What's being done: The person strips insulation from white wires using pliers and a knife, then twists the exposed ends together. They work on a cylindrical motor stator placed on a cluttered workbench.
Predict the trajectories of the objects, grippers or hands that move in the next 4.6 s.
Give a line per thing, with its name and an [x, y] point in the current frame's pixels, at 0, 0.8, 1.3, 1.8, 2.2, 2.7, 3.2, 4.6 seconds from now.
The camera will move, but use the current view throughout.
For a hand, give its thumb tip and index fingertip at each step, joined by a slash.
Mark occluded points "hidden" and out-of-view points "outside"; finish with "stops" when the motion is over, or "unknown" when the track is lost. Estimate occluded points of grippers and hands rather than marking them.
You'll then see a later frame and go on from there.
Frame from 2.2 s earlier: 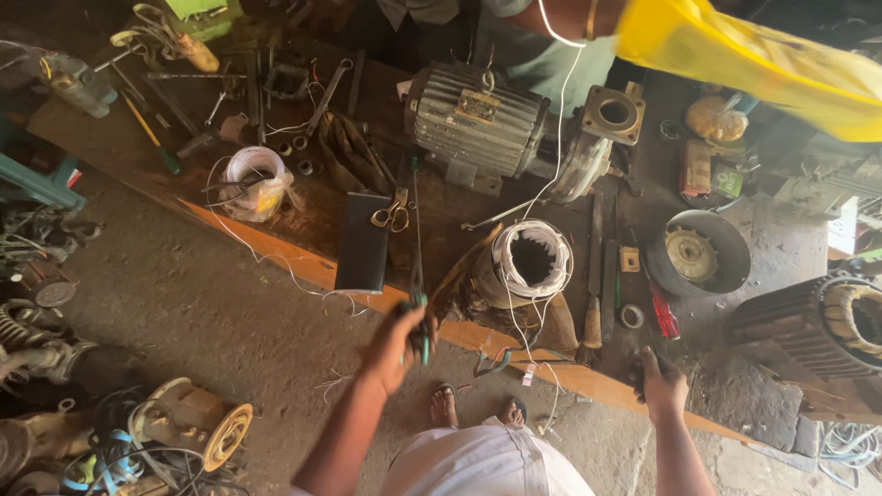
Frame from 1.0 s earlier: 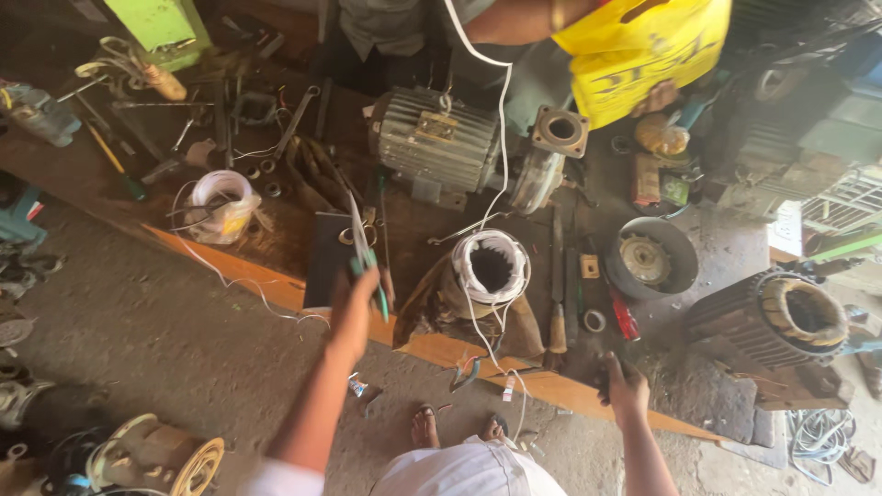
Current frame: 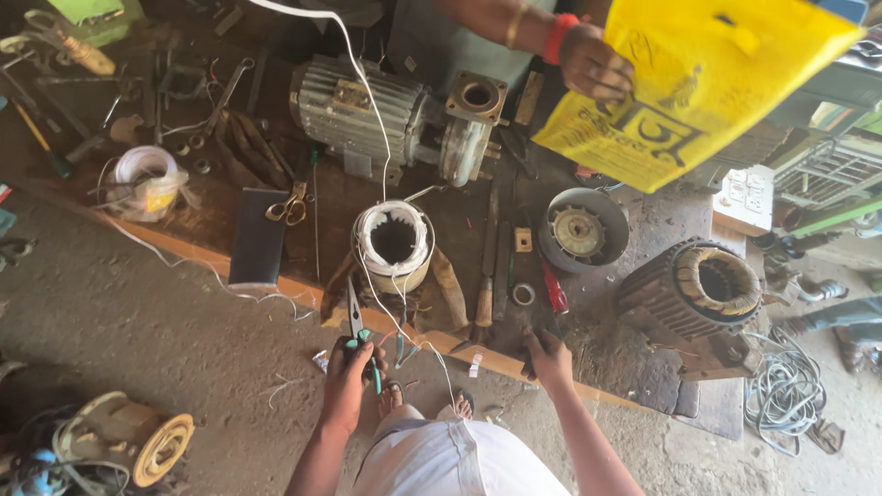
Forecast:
green-handled needle-nose pliers: [358, 335] [352, 357] [327, 334] [289, 323] [267, 310] [268, 300] [117, 189] [267, 281]
left hand: [366, 344]/[369, 344] [362, 364]/[362, 365] [335, 343]/[339, 342] [297, 333]/[300, 332] [274, 318]/[278, 315] [272, 311]/[278, 308] [112, 200]/[137, 204] [271, 294]/[277, 293]
right hand: [525, 327]/[521, 337] [521, 334]/[520, 345] [510, 328]/[510, 337] [497, 321]/[500, 322] [488, 317]/[485, 330] [485, 315]/[483, 326] [482, 314]/[481, 326] [493, 317]/[496, 326]

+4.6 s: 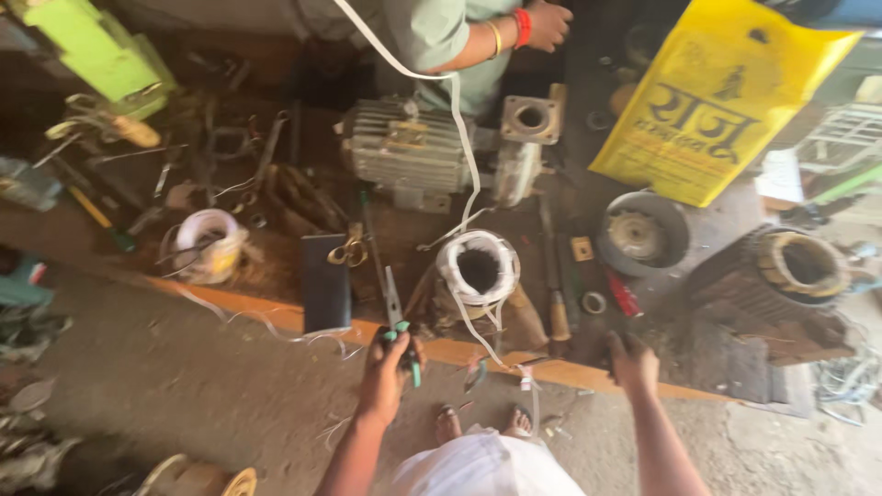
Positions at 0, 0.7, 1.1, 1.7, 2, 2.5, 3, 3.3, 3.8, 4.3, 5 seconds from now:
green-handled needle-nose pliers: [397, 324] [408, 345] [434, 376] [471, 415] [490, 407] [517, 426] [518, 411] [519, 401] [516, 377] [511, 376] [512, 389]
orange-handled combination pliers: hidden outside [596, 77] [713, 296] [748, 303] [646, 378] [615, 405] [613, 398] [607, 365] [598, 351] [596, 370]
white stator lead wire: [493, 355] [493, 355] [493, 355] [493, 355] [493, 355] [493, 355] [493, 355] [523, 350] [511, 344] [513, 342] [519, 347]
left hand: [404, 336]/[407, 334] [413, 359]/[417, 355] [443, 389]/[448, 391] [480, 427]/[483, 426] [501, 418]/[503, 416] [526, 443]/[516, 434] [524, 423]/[510, 423] [525, 412]/[510, 413] [520, 386]/[511, 378] [517, 383]/[505, 380] [516, 398]/[506, 385]
right hand: [607, 328]/[608, 336] [622, 239]/[613, 233] [610, 100]/[645, 50] [757, 242]/[733, 246] [743, 320]/[742, 277] [657, 409]/[657, 401] [633, 430]/[643, 419] [630, 425]/[636, 414] [618, 390]/[627, 386] [609, 374]/[620, 372] [607, 397]/[621, 396]

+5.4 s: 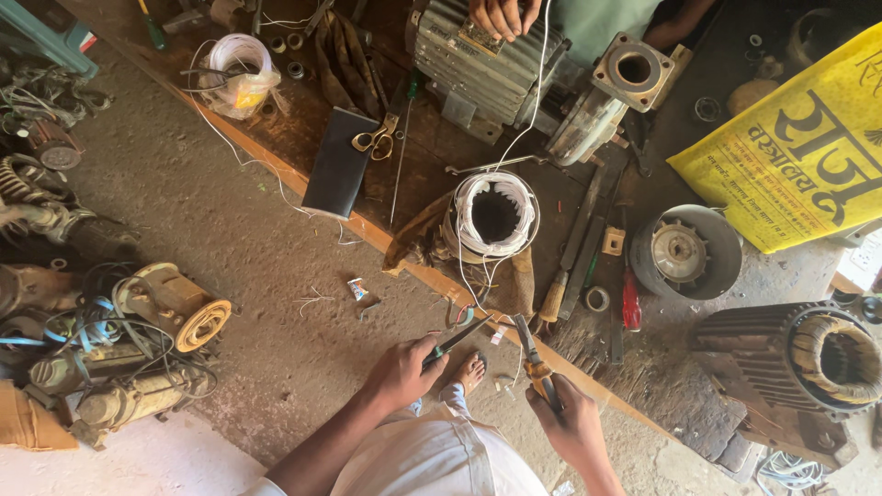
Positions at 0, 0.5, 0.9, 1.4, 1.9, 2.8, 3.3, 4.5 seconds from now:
green-handled needle-nose pliers: [445, 347] [445, 348] [445, 348] [447, 346] [448, 348] [447, 353] [443, 355] [354, 246]
orange-handled combination pliers: [536, 366] [535, 367] [534, 367] [536, 366] [535, 367] [537, 373] [542, 375] [563, 316]
left hand: [444, 357]/[438, 347] [445, 357]/[437, 351] [445, 358]/[437, 347] [446, 357]/[438, 348] [447, 359]/[441, 345] [448, 364]/[433, 364] [443, 369]/[429, 368] [358, 257]/[347, 261]
right hand: [532, 394]/[545, 398] [531, 393]/[544, 397] [529, 392]/[543, 398] [532, 393]/[547, 396] [532, 395]/[547, 401] [531, 402]/[545, 403] [537, 402]/[547, 406] [540, 319]/[567, 326]

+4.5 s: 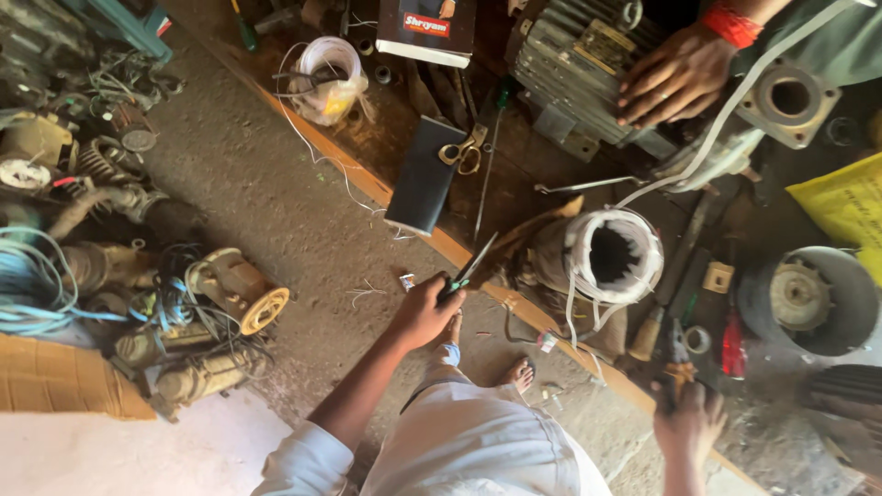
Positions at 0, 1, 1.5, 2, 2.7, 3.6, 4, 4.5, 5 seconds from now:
green-handled needle-nose pliers: [459, 280] [443, 231] [444, 223] [438, 225] [440, 232] [441, 233] [464, 266] [500, 345] [495, 403]
orange-handled combination pliers: [679, 371] [657, 349] [656, 346] [653, 347] [651, 347] [658, 353] [671, 368] [693, 394] [703, 407]
left hand: [465, 293]/[450, 294] [443, 243]/[431, 245] [443, 233]/[434, 235] [437, 236]/[429, 237] [438, 243]/[428, 245] [442, 246]/[430, 247] [465, 279]/[452, 280] [504, 361]/[497, 360] [506, 415]/[501, 418]
right hand: [651, 370]/[683, 381] [629, 338]/[664, 356] [626, 333]/[661, 353] [622, 334]/[660, 352] [622, 335]/[656, 352] [627, 343]/[670, 351] [643, 360]/[681, 369] [671, 399]/[699, 401] [679, 415]/[711, 412]

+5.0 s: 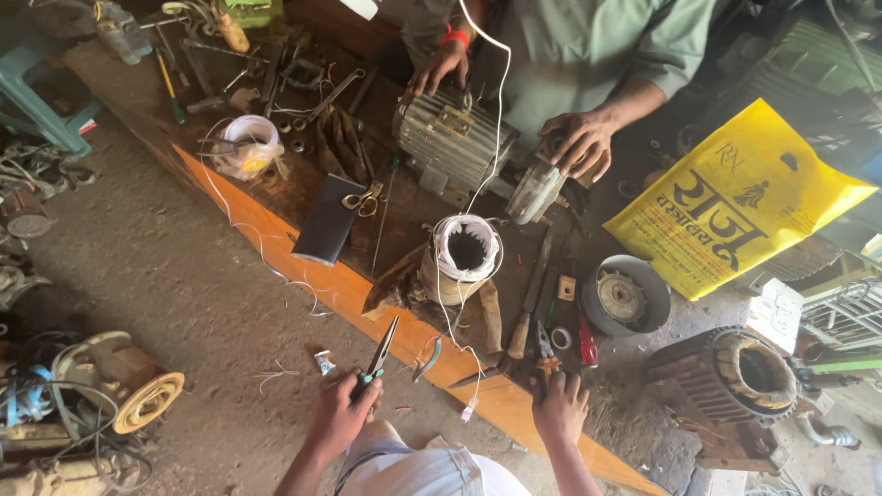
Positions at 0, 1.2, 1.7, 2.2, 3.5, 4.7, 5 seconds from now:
green-handled needle-nose pliers: [372, 372] [360, 324] [381, 341] [387, 377] stops
orange-handled combination pliers: [547, 362] [530, 350] [536, 356] [547, 365] [542, 417] [480, 457] [465, 446]
left hand: [382, 381]/[379, 388] [362, 335]/[356, 342] [384, 353]/[375, 361] [391, 387]/[379, 392] [394, 394]/[390, 403] [390, 398]/[373, 396] [391, 391]/[377, 391]
right hand: [531, 371]/[554, 367] [512, 353]/[539, 347] [518, 359]/[542, 357] [530, 370]/[551, 368] [530, 435]/[537, 438] [468, 488]/[481, 491] [457, 476]/[473, 472]

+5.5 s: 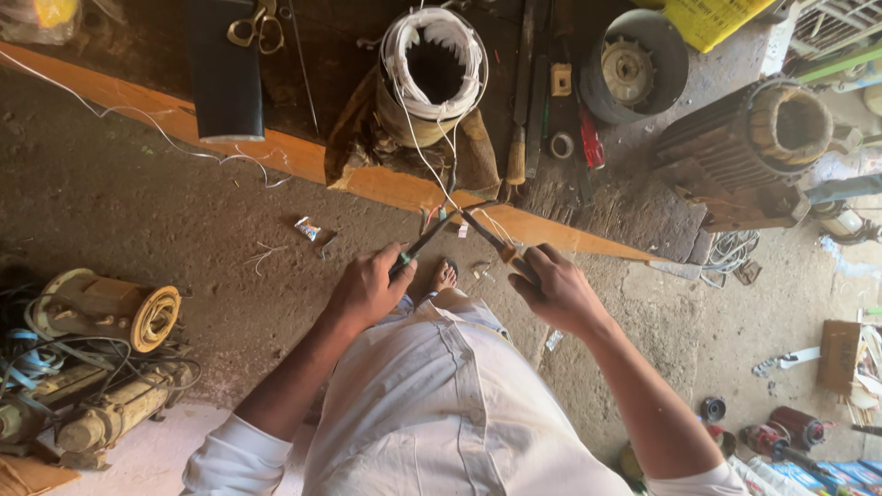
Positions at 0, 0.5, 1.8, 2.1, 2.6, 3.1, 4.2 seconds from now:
green-handled needle-nose pliers: [412, 251] [419, 245] [435, 254] [442, 257] [461, 260] [469, 253] [445, 263]
orange-handled combination pliers: [511, 254] [514, 255] [533, 254] [537, 271] [557, 247] [572, 246] [611, 222]
white stator lead wire: [453, 204] [450, 206] [461, 205] [468, 207] [482, 203] [494, 203] [481, 192]
left hand: [414, 263]/[399, 262] [423, 255]/[406, 254] [436, 268]/[416, 272] [442, 272]/[424, 274] [461, 273]/[442, 277] [472, 268]/[452, 272] [453, 272]/[435, 272]
right hand: [513, 277]/[522, 265] [519, 284]/[523, 264] [541, 281]/[552, 232] [540, 314]/[520, 263] [559, 272]/[556, 219] [568, 270]/[561, 232] [600, 244]/[611, 202]

